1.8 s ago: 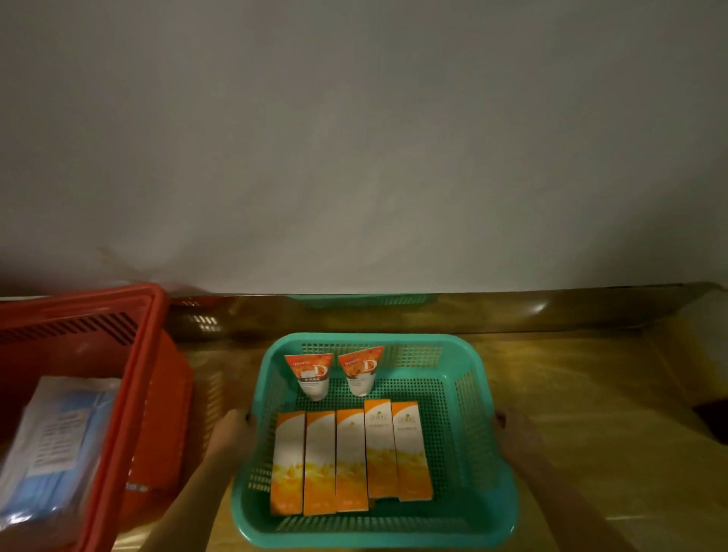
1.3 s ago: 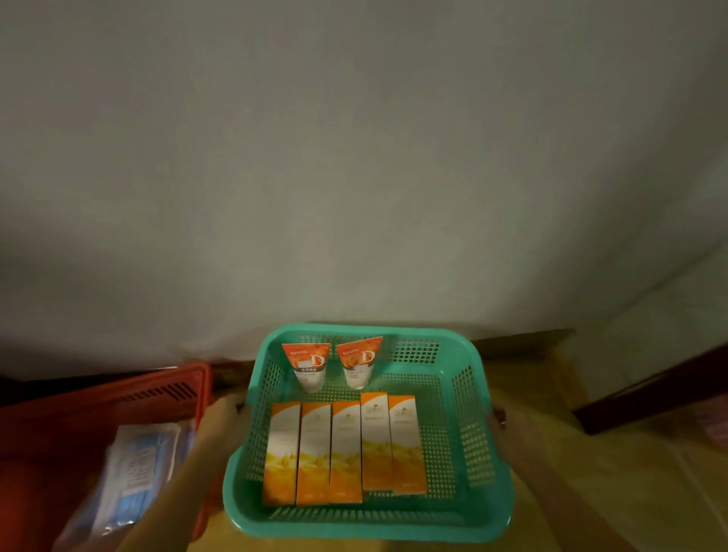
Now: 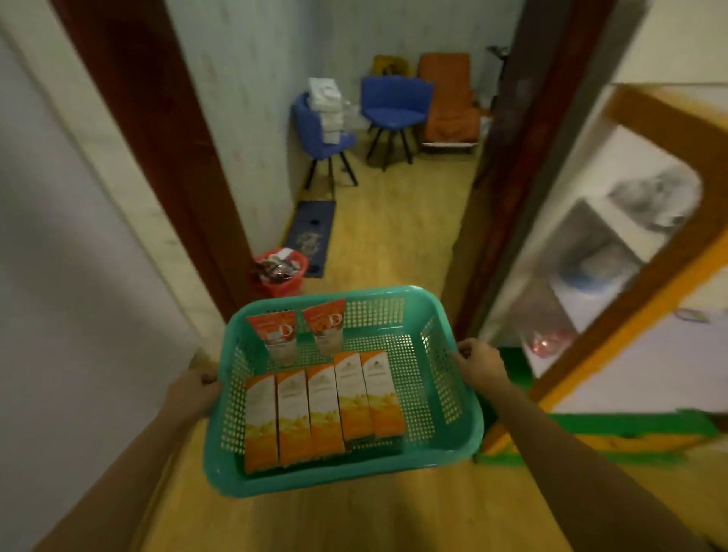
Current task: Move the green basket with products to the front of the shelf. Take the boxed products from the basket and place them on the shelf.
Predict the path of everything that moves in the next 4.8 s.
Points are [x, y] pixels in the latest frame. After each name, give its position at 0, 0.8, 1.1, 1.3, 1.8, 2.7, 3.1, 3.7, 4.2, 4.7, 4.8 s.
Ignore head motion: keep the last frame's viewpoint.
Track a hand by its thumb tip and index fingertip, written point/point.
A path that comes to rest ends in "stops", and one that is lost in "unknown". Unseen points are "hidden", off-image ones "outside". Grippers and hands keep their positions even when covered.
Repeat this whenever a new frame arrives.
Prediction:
green plastic basket: [341, 393] outside outside outside outside outside outside outside outside outside outside
orange and white box: [260, 423] [707, 549] outside outside outside outside outside outside outside outside outside
orange and white box: [293, 417] outside outside outside outside outside outside outside outside outside outside
orange and white box: [324, 411] outside outside outside outside outside outside outside outside outside outside
orange and white box: [353, 396] outside outside outside outside outside outside outside outside outside outside
orange and white box: [382, 394] outside outside outside outside outside outside outside outside outside outside
left hand: [230, 379]/[222, 396] [650, 468]/[655, 485] outside outside outside outside outside outside outside outside outside
right hand: [450, 349]/[454, 352] outside outside outside outside outside outside outside outside outside outside

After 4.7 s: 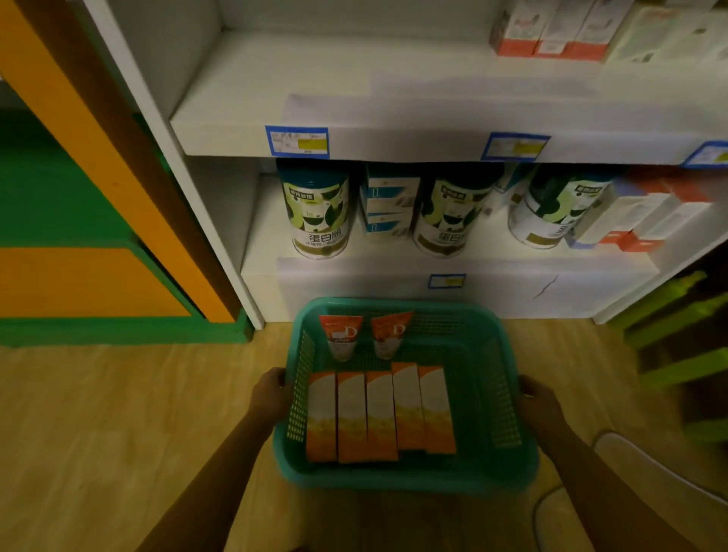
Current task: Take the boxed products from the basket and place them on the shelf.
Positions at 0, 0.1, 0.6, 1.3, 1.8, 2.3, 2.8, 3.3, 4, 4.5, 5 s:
orange and white box: [322, 417] [323, 417] [322, 419] [326, 428] [324, 357] outside hidden outside outside hidden hidden
orange and white box: [351, 417] [352, 416] [351, 417] [355, 426] [389, 361] hidden hidden hidden outside hidden hidden
orange and white box: [408, 406] [405, 405] [410, 425] stops
left hand: [297, 374]/[294, 376] [298, 378]/[294, 377] [315, 380]/[320, 349] [329, 385]/[327, 371] [327, 334]/[318, 315] unknown
right hand: [508, 393]/[507, 378] [505, 392]/[507, 376] [377, 381]/[369, 367] [354, 394]/[351, 370] [389, 345]/[381, 316] outside unknown

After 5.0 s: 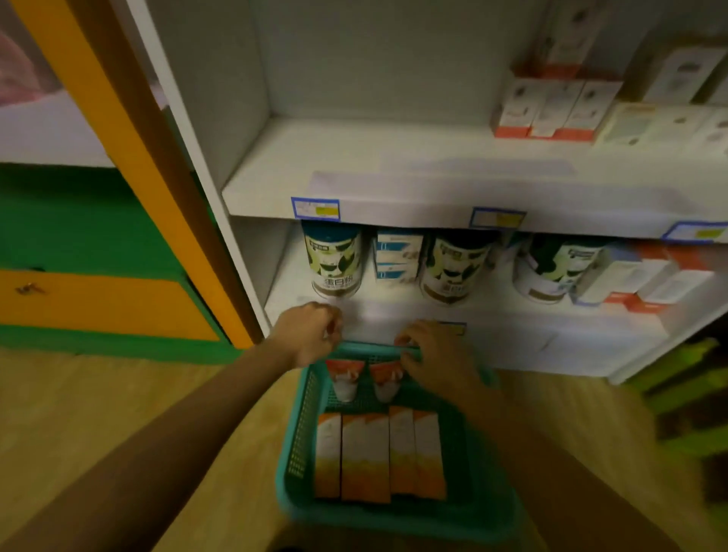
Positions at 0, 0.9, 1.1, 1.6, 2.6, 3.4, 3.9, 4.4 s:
orange and white box: [377, 458] [376, 461] [378, 458] [375, 460] [435, 98] outside outside outside
orange and white box: [328, 455] [328, 455] [328, 455] [329, 459] [282, 64] outside outside outside
left hand: [336, 330]/[339, 329] [321, 405]/[322, 400] [325, 418]/[329, 405] [334, 434]/[336, 412] [292, 32]/outside outside outside outside
right hand: [399, 348]/[396, 340] [371, 445]/[378, 415] [375, 439]/[376, 412] [371, 441]/[371, 413] [429, 94]/[430, 32] outside outside outside

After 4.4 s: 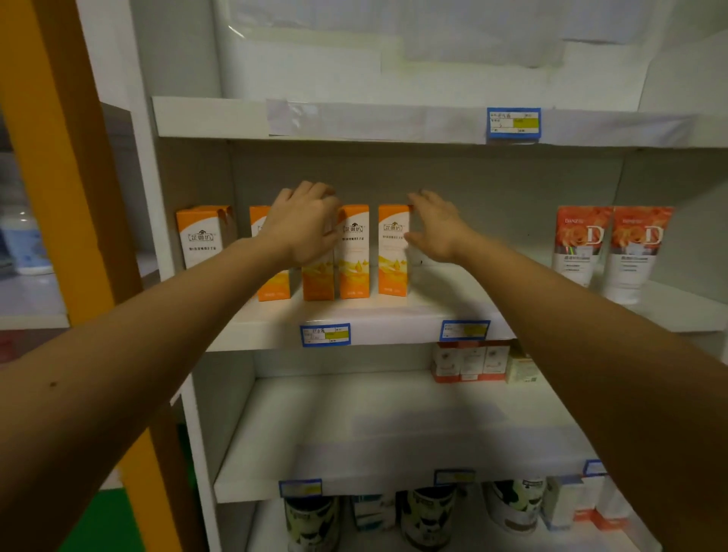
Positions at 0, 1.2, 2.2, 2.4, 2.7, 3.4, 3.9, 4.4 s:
orange and white box: outside outside outside outside outside outside [458, 386] [401, 260]
orange and white box: outside outside outside outside outside outside [323, 364] [321, 262]
left hand: [339, 224]/[342, 196] outside outside outside outside outside [332, 327]/[325, 302] [335, 234]/[323, 212]
right hand: [405, 230]/[410, 187] outside outside outside outside outside/[426, 546] [446, 342]/[446, 309] [400, 228]/[410, 203]

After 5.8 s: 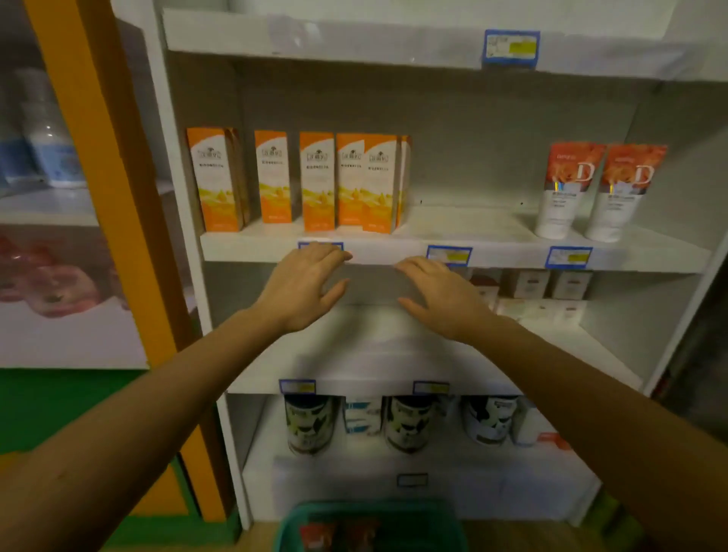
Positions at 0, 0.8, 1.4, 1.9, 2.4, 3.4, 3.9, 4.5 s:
orange and white box: outside outside outside outside outside [403, 211] [350, 178] [347, 181]
orange and white box: outside outside outside outside outside [299, 195] [276, 174] [274, 178]
left hand: [347, 279]/[345, 258] [341, 521]/[339, 510] outside outside outside/[353, 531] [303, 166]/[301, 139] [277, 146]/[274, 125] [277, 146]/[276, 116]
right hand: [396, 294]/[393, 260] outside/[396, 540] outside outside outside/[405, 551] [396, 180]/[402, 168] [339, 145]/[348, 131] [343, 148]/[348, 108]

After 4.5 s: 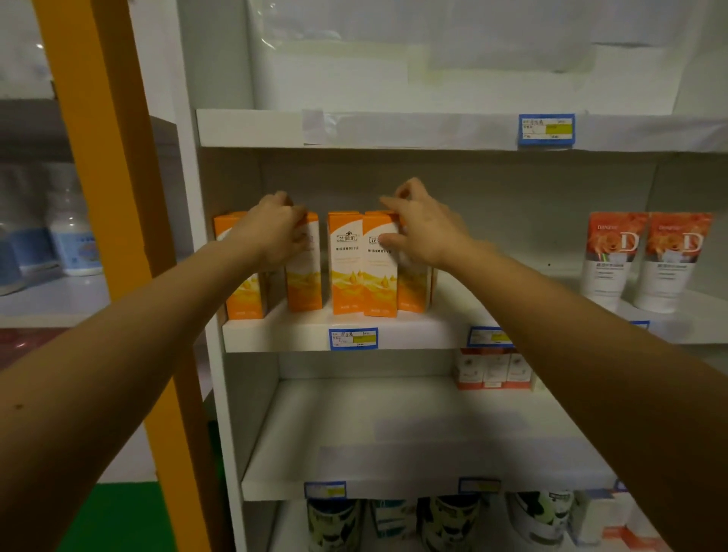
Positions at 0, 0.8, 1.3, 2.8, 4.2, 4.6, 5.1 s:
orange and white box: outside outside outside outside [548, 275] [501, 259] [492, 261]
orange and white box: outside outside outside outside [661, 309] [569, 257] [527, 261]
left hand: [308, 233]/[305, 202] [375, 441]/[375, 416] outside outside [475, 252]/[464, 224] [468, 240]/[458, 215] [458, 231]/[457, 207]
right hand: [378, 233]/[380, 192] [432, 444]/[428, 415] outside outside [549, 279]/[546, 242] [519, 240]/[523, 211] [503, 239]/[498, 212]

